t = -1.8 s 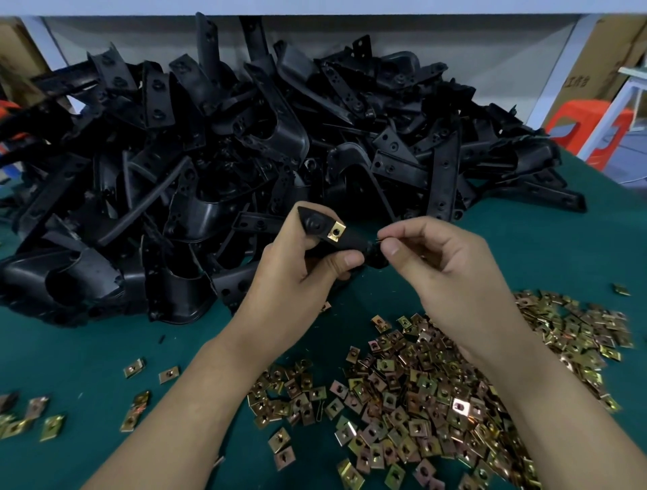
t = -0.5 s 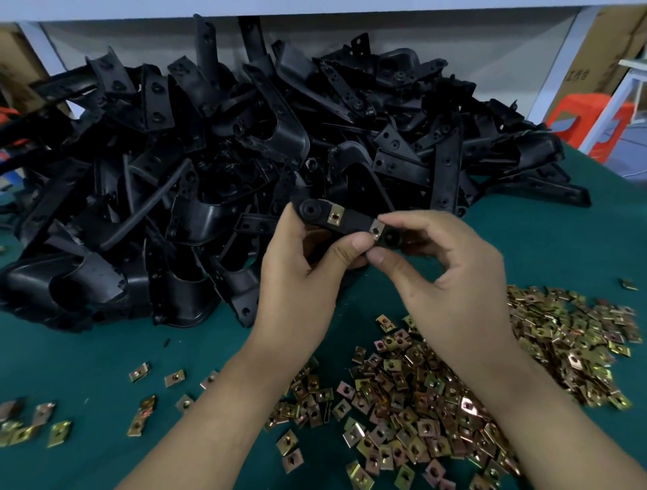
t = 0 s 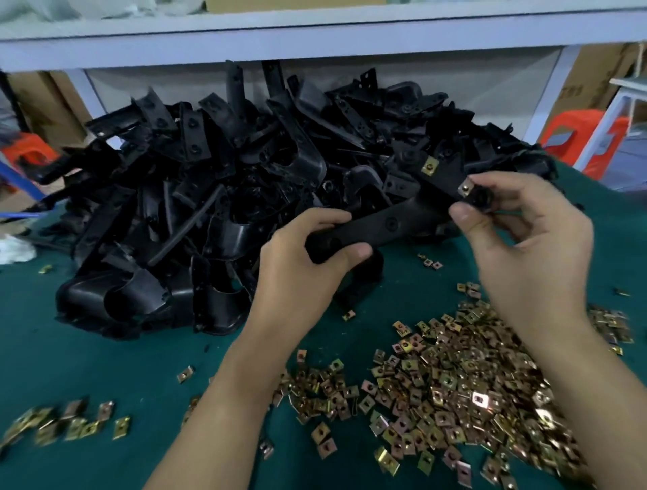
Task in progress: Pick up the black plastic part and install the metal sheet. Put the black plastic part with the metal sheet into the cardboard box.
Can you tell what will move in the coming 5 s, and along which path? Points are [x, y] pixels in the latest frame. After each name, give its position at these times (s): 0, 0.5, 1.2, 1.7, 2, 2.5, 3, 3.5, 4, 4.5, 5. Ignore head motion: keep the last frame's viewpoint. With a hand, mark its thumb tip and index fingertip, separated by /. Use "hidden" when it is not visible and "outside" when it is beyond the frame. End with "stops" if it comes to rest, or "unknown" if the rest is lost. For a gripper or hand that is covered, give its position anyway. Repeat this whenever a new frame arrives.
black plastic bracket: [406, 215] outside outside hidden hidden hidden hidden hidden hidden hidden hidden
black plastic bracket: hidden [345, 254] [345, 254] [345, 254] [345, 254] [343, 245] [345, 191] [373, 151] [364, 186] [327, 238] [326, 255]
brass metal clip: [431, 166] outside hidden hidden hidden hidden hidden hidden hidden hidden hidden
copper-toned metal clip: [466, 187] outside hidden hidden hidden hidden hidden hidden hidden hidden hidden
left hand: [365, 244]/[352, 217] outside outside [621, 363]/outside [325, 274]/[299, 227] [289, 254]/[302, 219] [348, 267]/[339, 227] [312, 232]/[325, 208] [311, 240]/[308, 221] [290, 218]/[287, 206] [287, 223]/[325, 230]
right hand: [456, 207]/[468, 182] outside outside [639, 453]/[637, 380] [401, 367]/[401, 300] [396, 321]/[386, 324] [394, 285]/[388, 288] [390, 279]/[385, 279] [393, 274]/[386, 275] [395, 280]/[382, 274] [388, 283]/[380, 281]

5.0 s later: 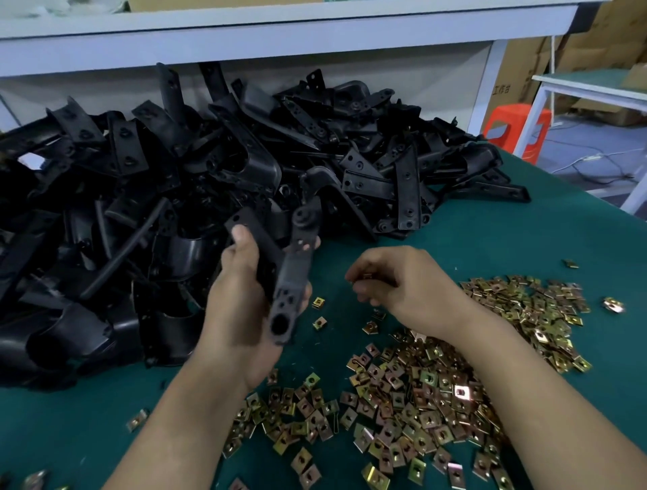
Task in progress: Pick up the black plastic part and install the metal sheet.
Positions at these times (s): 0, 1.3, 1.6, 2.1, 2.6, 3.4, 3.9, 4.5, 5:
black plastic bracket: [286, 263] [286, 281] [291, 284] [292, 286] [299, 289] [272, 277] [261, 265] stops
brass metal clip: [354, 282] [347, 252] [337, 250] [330, 250] [332, 260] [312, 244] [299, 225] stops
copper-toned metal clip: hidden hidden hidden hidden hidden [373, 278] [356, 273] [336, 267] [341, 254]
left hand: [239, 232]/[284, 236] [305, 253]/[296, 232] [307, 253]/[277, 272] [304, 250]/[268, 274] [313, 259]/[274, 277] [295, 247]/[268, 267] [298, 253]/[266, 249] [301, 257]/[279, 234] [298, 256]/[275, 232]
right hand: [356, 284]/[347, 283] [355, 257]/[337, 251] [347, 256]/[333, 247] [336, 257]/[330, 251] [336, 271]/[330, 270] [342, 262]/[322, 244] [346, 253]/[342, 254] [338, 262]/[326, 258] [347, 246]/[325, 254]

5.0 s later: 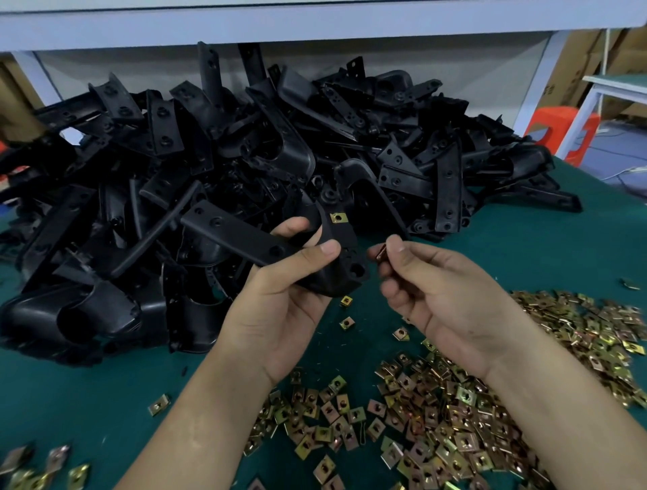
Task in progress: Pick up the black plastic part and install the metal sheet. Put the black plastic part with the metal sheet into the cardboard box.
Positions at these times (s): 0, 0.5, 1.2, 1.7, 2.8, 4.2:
black plastic bracket: [298, 255] [300, 255] [303, 256] [305, 254] [357, 276] outside
brass metal clip: [339, 217] [343, 218] [345, 219] [350, 227] [416, 256] hidden
copper-toned metal clip: [381, 253] [379, 251] [369, 253] [364, 270] [417, 304] hidden
left hand: [336, 252]/[313, 224] [343, 257]/[320, 227] [345, 262]/[321, 229] [339, 268]/[318, 230] [380, 264]/[382, 254] outside
right hand: [389, 244]/[364, 252] [381, 259]/[366, 249] [376, 257]/[362, 256] [370, 276]/[368, 286] [418, 247]/[400, 245] outside

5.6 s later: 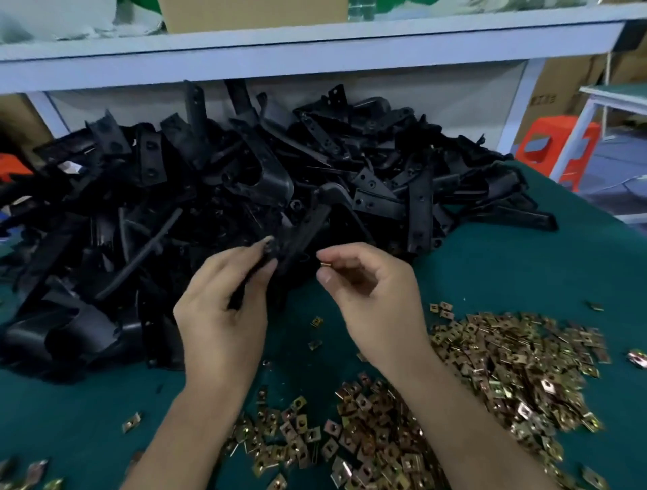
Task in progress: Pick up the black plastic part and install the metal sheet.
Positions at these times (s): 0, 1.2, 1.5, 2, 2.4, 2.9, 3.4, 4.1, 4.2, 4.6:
black plastic bracket: [283, 253] [270, 249] [258, 261] [241, 280] [247, 289] [258, 294] [244, 291] stops
brass metal clip: [326, 264] hidden hidden [306, 278] [306, 281] [300, 293] [288, 272] [288, 267] [287, 268] [285, 263]
copper-toned metal clip: hidden hidden hidden hidden hidden hidden hidden hidden [336, 324] [325, 310]
left hand: [265, 263]/[265, 245] [278, 273]/[287, 244] [281, 279]/[288, 258] [280, 276]/[260, 275] [288, 279]/[281, 274] [299, 293]/[278, 291] [280, 273]/[257, 290] [277, 266]/[275, 265] [277, 267]/[271, 272] [267, 264]/[275, 255]
right hand: [322, 271]/[316, 257] [312, 287]/[303, 257] [319, 276]/[316, 254] [313, 276]/[303, 274] [314, 275]/[302, 288] [300, 292]/[307, 317] [332, 286]/[332, 294] [337, 313]/[329, 322] [334, 310]/[327, 318] [323, 313]/[322, 316]

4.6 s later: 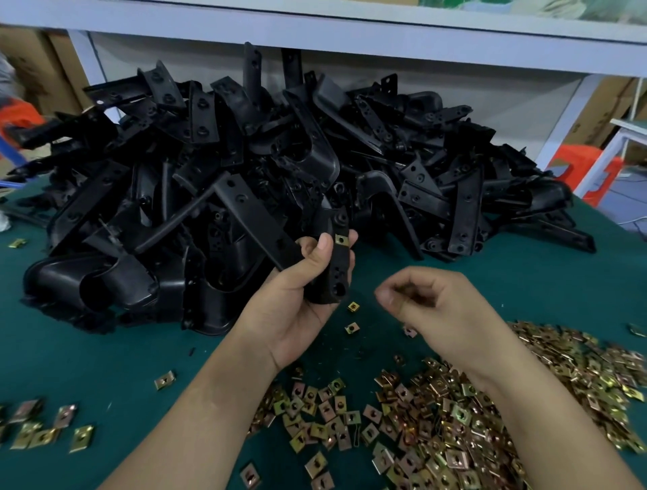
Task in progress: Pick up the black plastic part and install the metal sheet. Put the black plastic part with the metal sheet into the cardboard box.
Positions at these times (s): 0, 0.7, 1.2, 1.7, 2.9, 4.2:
black plastic bracket: [299, 261] [304, 263] [313, 266] [315, 266] hidden hidden
brass metal clip: [342, 240] [347, 238] [359, 247] [365, 247] hidden hidden
copper-toned metal clip: [377, 294] [361, 274] [361, 285] [366, 282] hidden hidden
left hand: [329, 238]/[326, 232] [330, 241]/[338, 230] [343, 252]/[327, 262] [355, 252]/[329, 270] unknown
right hand: [375, 297]/[373, 299] [372, 277]/[355, 275] [366, 286]/[352, 290] [348, 281]/[361, 257] unknown

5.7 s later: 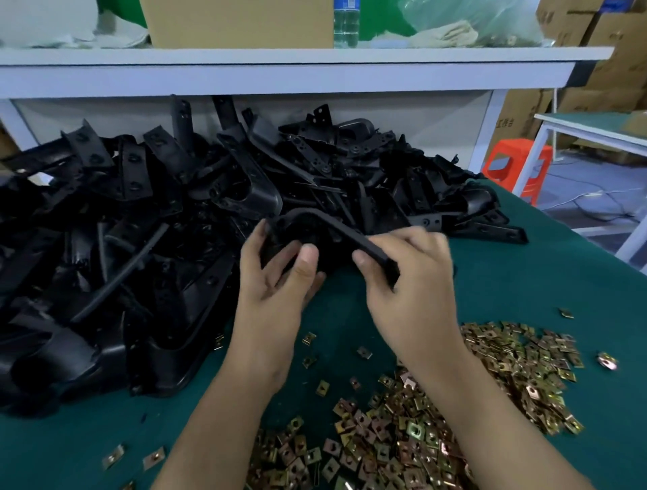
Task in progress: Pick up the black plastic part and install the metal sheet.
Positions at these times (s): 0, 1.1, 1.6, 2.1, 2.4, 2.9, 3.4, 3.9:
black plastic bracket: [329, 230] [238, 372] [244, 374] [243, 371] [243, 372] [244, 363] [240, 368] [253, 380]
copper-toned metal clip: hidden hidden [301, 331] [292, 333] [294, 339] [280, 326] [277, 325] [301, 363]
left hand: [308, 249]/[269, 216] [255, 327]/[262, 306] [266, 328]/[267, 308] [260, 340]/[267, 307] [266, 343]/[269, 314] [259, 318]/[262, 301] [250, 308]/[260, 298] [268, 333]/[272, 313]
right hand: [359, 253]/[361, 244] [330, 389]/[334, 383] [311, 339]/[291, 318] [288, 319]/[296, 355] [288, 321]/[297, 355] [303, 306]/[289, 340] [311, 392]/[320, 384] [300, 329]/[289, 315]

